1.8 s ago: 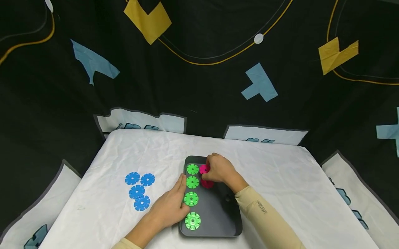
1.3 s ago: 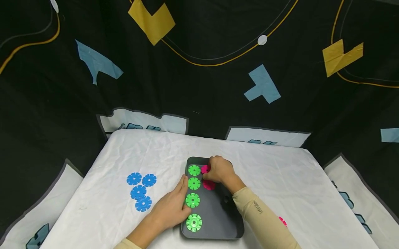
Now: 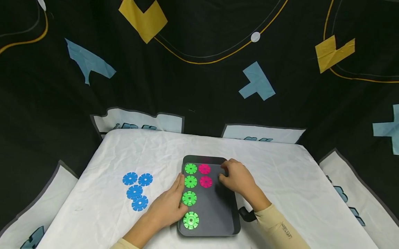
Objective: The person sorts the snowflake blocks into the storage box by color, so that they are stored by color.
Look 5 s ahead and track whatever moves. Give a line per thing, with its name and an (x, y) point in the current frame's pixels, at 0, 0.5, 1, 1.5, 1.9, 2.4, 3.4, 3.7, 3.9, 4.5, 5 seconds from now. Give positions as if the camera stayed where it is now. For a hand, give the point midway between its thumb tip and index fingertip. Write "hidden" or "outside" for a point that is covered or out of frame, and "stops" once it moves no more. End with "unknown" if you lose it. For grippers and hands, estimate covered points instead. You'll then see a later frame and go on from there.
pink snowflake block: (276, 219) (276, 219) (276, 219) (277, 217) (272, 219) (266, 215) (247, 192) (239, 189) (235, 188) (222, 186) (213, 189)
right hand: (216, 171) (237, 180) (255, 195) (267, 218) (266, 221) (261, 216) (243, 194) (235, 191) (232, 190) (219, 188) (211, 191)

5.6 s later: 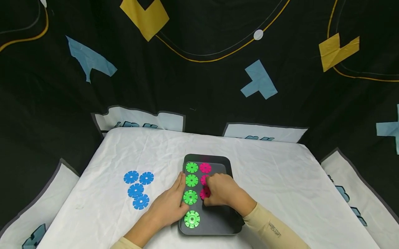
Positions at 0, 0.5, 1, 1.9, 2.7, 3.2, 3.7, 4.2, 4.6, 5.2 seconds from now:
pink snowflake block: (283, 240) (283, 240) (283, 240) (283, 240) (283, 239) (283, 240) (278, 238) (270, 241) (264, 248) outside
right hand: (204, 195) (209, 194) (225, 189) (266, 210) (277, 241) (276, 243) (275, 241) (269, 239) (255, 243) outside

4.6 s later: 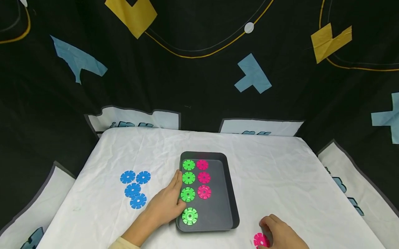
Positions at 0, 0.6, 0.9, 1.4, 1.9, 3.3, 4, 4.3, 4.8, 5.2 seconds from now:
pink snowflake block: (261, 241) (262, 243) (260, 243) (258, 222) (244, 202) (210, 208) (205, 214) stops
right hand: (253, 237) (254, 243) (249, 244) (249, 223) (237, 203) (204, 207) (201, 214) (203, 204) (219, 181) (225, 180)

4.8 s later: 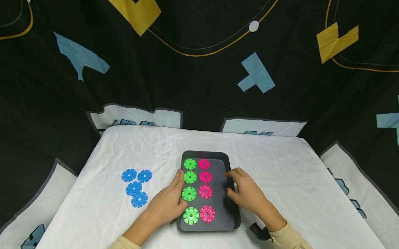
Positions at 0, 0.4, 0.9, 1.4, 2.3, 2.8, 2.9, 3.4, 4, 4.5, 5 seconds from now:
blue snowflake block: (144, 176) (144, 176) (144, 176) (144, 176) (145, 177) (146, 176) (146, 176) (149, 173) (161, 173) (185, 168) (208, 159)
left hand: (178, 184) (179, 184) (179, 184) (174, 174) (142, 176) (142, 175) (142, 176) (145, 173) (159, 173) (181, 167) (202, 160)

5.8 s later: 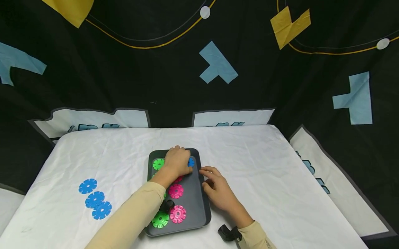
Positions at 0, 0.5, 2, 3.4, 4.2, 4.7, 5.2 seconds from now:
blue snowflake block: (88, 186) (88, 186) hidden (88, 183) (88, 180) (97, 173) (118, 160)
left hand: (185, 163) (184, 160) (97, 167) (85, 185) (87, 180) (96, 172) (116, 159)

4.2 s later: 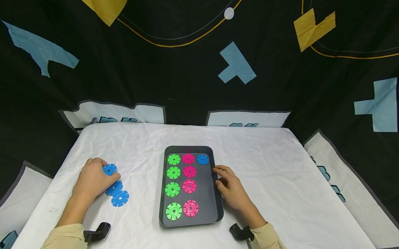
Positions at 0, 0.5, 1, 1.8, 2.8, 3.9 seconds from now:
blue snowflake block: (110, 169) (119, 164) (138, 152) (178, 146) (205, 171) (203, 171)
left hand: (108, 170) (117, 163) (136, 152) (175, 146) (201, 172) (147, 161)

